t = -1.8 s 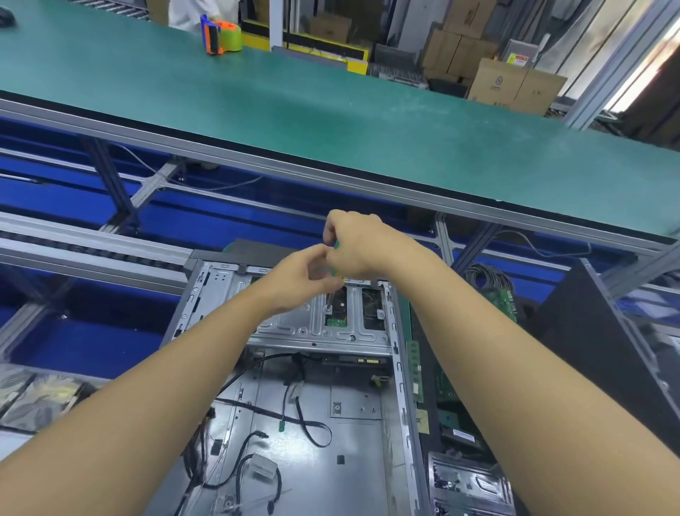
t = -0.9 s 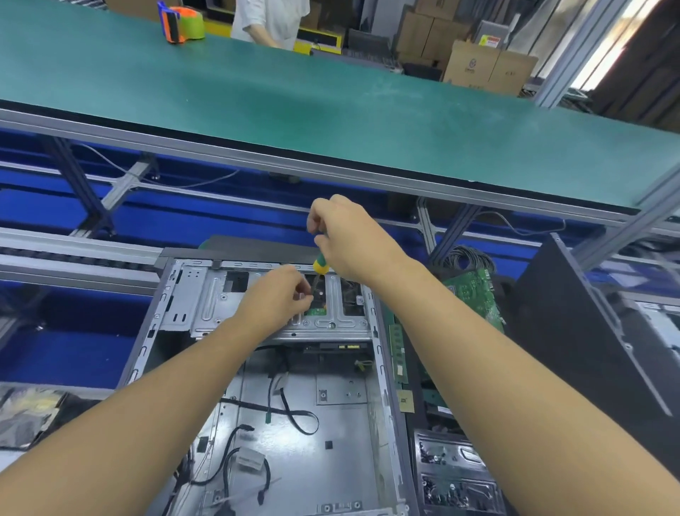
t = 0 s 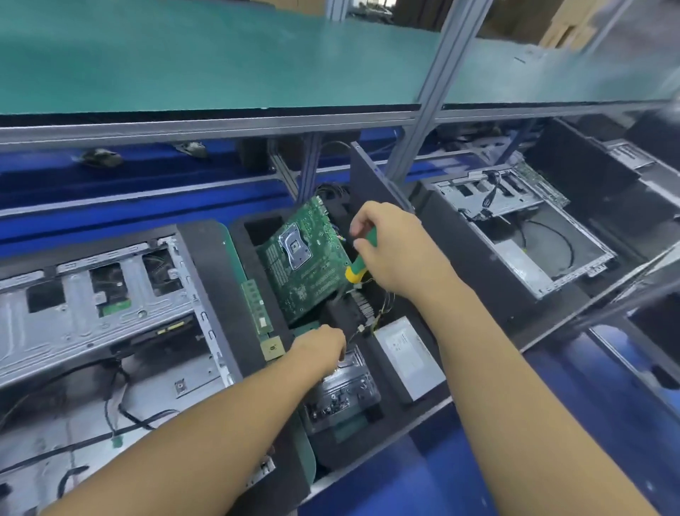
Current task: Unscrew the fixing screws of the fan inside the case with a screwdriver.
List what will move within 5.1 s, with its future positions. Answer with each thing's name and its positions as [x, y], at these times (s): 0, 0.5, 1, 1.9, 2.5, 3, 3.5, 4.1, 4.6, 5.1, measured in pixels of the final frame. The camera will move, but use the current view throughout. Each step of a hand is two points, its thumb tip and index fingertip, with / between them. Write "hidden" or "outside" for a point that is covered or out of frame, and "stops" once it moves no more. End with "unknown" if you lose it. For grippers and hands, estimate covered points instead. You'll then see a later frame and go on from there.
green and yellow screwdriver: [357, 269] [229, 212] [169, 246] [161, 250] [160, 246] [156, 249] [153, 241] [160, 244] stops
left hand: [320, 357]/[335, 358] [192, 258]/[203, 249] [182, 286]/[189, 281] [179, 288]/[186, 281] [176, 258]/[167, 251] [153, 255]/[162, 236] [186, 254]/[161, 233] [190, 256]/[175, 237] [189, 263]/[180, 233] [184, 261]/[184, 233]
right hand: [359, 236]/[355, 232] [221, 170]/[240, 164] [149, 212]/[164, 207] [128, 222]/[154, 206] [95, 230]/[128, 214] [154, 229]/[126, 232] [120, 207]/[163, 207] [139, 213]/[150, 211] [136, 211]/[146, 207] [147, 214]/[149, 209]

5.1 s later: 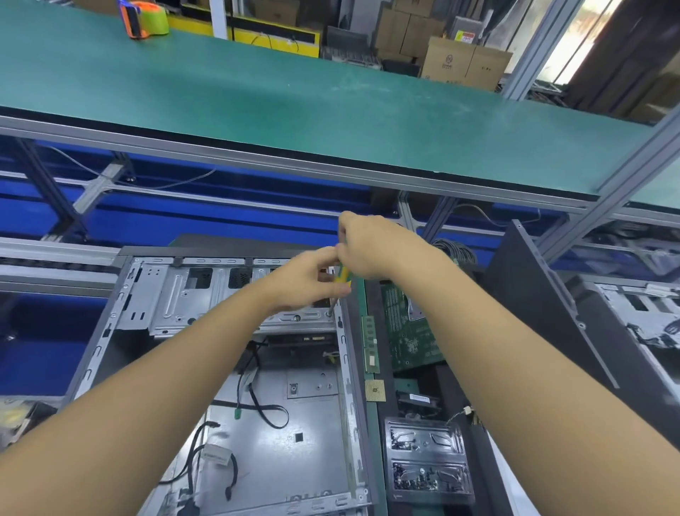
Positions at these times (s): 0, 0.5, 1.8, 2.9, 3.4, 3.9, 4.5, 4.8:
green and yellow screwdriver: [343, 273] [345, 275] [365, 263] [457, 314] [298, 271] [284, 275] [271, 278] [272, 258]
left hand: [351, 290]/[361, 268] [354, 288]/[355, 269] [331, 301]/[327, 301] [401, 321]/[419, 319] [285, 301]/[294, 296] [277, 304]/[286, 297] [272, 296]/[281, 279] [277, 287]/[269, 283]
right hand: [344, 247]/[344, 242] [350, 244]/[354, 243] [382, 229]/[366, 225] [470, 269]/[486, 273] [300, 233]/[312, 233] [281, 238]/[292, 234] [258, 256]/[257, 257] [235, 247]/[263, 243]

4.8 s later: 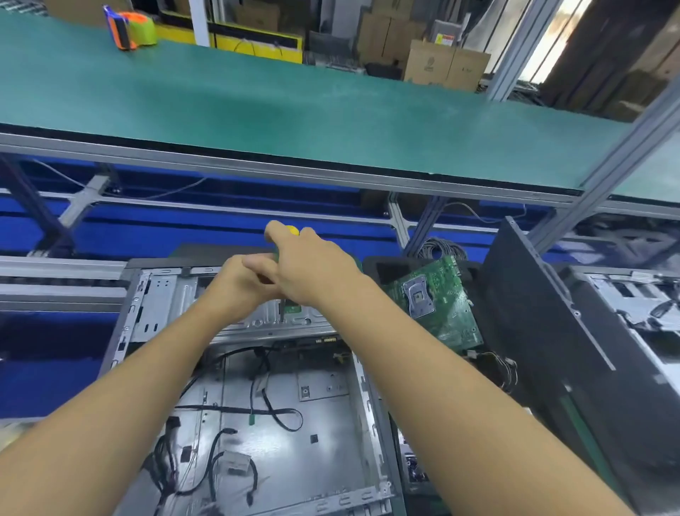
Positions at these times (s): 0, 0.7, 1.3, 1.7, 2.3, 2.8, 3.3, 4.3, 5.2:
green and yellow screwdriver: [285, 264] [282, 271] [286, 280] [279, 268] [287, 283] [289, 284] [287, 281] [286, 284] [294, 278]
left hand: [289, 292]/[282, 289] [303, 289]/[286, 278] [301, 294]/[292, 280] [295, 292]/[284, 277] [305, 297]/[296, 277] [309, 302]/[296, 282] [309, 301]/[299, 277] [309, 306]/[298, 281] [287, 323]/[285, 317]
right hand: [251, 255]/[276, 250] [268, 232]/[304, 239] [277, 240]/[290, 238] [249, 259]/[280, 243] [274, 244]/[291, 238] [267, 245]/[287, 237] [268, 248]/[292, 243] [268, 244]/[288, 241] [297, 255]/[287, 239]

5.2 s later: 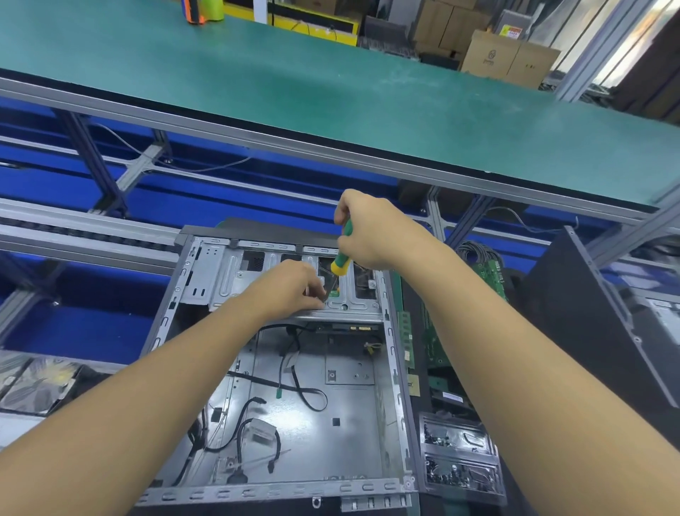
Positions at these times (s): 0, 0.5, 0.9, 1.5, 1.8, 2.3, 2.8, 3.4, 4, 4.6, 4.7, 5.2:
green and yellow screwdriver: [341, 262] [451, 249] [537, 343] [514, 292] [423, 247] [403, 250] [397, 249] [391, 249] stops
left hand: [324, 306]/[323, 300] [400, 332]/[400, 330] [457, 420]/[464, 431] [446, 333]/[446, 336] [373, 270]/[384, 258] [384, 270]/[387, 269] [379, 271]/[382, 269] [375, 272]/[381, 268] [353, 324]/[337, 345] [356, 318]/[353, 318] stops
right hand: [348, 239]/[339, 222] [466, 228]/[459, 210] [551, 321]/[550, 313] [530, 259]/[542, 252] [433, 215]/[441, 210] [406, 222]/[413, 217] [397, 221]/[404, 215] [383, 231]/[390, 220] [391, 209]/[388, 202] [387, 203]/[413, 210] [393, 211]/[405, 216] [402, 216]/[390, 203]

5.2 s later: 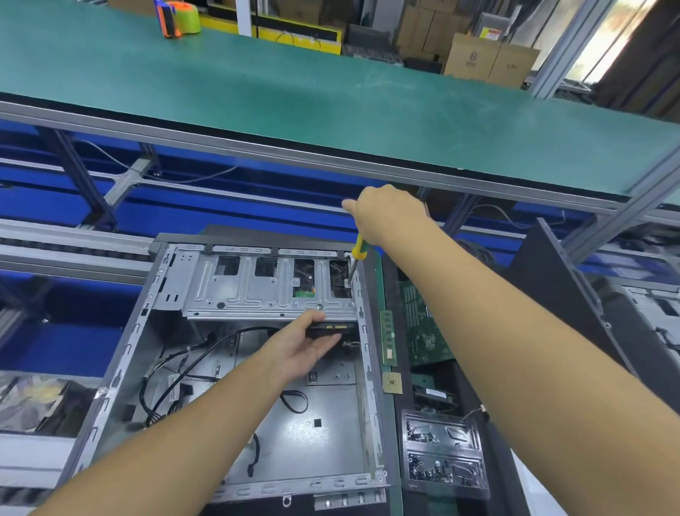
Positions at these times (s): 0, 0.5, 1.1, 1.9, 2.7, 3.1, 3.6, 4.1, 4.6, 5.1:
right hand: [368, 214]/[358, 202] [377, 216]/[374, 202] [347, 204]/[372, 190] [354, 224]/[346, 220] [367, 225]/[353, 227] [348, 214]/[349, 223] [363, 220]/[363, 212] [363, 225]/[356, 213] [353, 225]/[352, 212] [349, 211]/[372, 208]

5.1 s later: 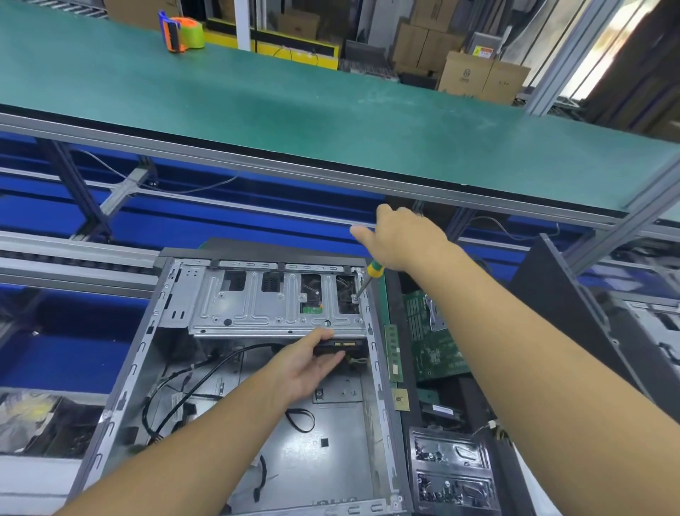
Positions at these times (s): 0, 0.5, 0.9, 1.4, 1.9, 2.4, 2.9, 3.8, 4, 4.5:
green and yellow screwdriver: [375, 267] [369, 266] [370, 266] [371, 265] [391, 256] [382, 259] [387, 260] [457, 278] [480, 314] [546, 388]
left hand: [338, 334]/[337, 335] [338, 332]/[334, 336] [344, 340]/[323, 361] [353, 297]/[357, 292] [352, 292]/[350, 298] [356, 291]/[347, 297] [357, 295]/[356, 293] [424, 339]/[423, 341] [456, 407]/[459, 410] [447, 439]/[456, 448]
right hand: [360, 228]/[382, 225] [370, 224]/[360, 221] [375, 240]/[356, 229] [382, 239]/[356, 227] [407, 229]/[381, 214] [395, 233]/[374, 218] [399, 237]/[383, 220] [475, 247]/[461, 232] [489, 282]/[493, 272] [545, 360]/[555, 350]

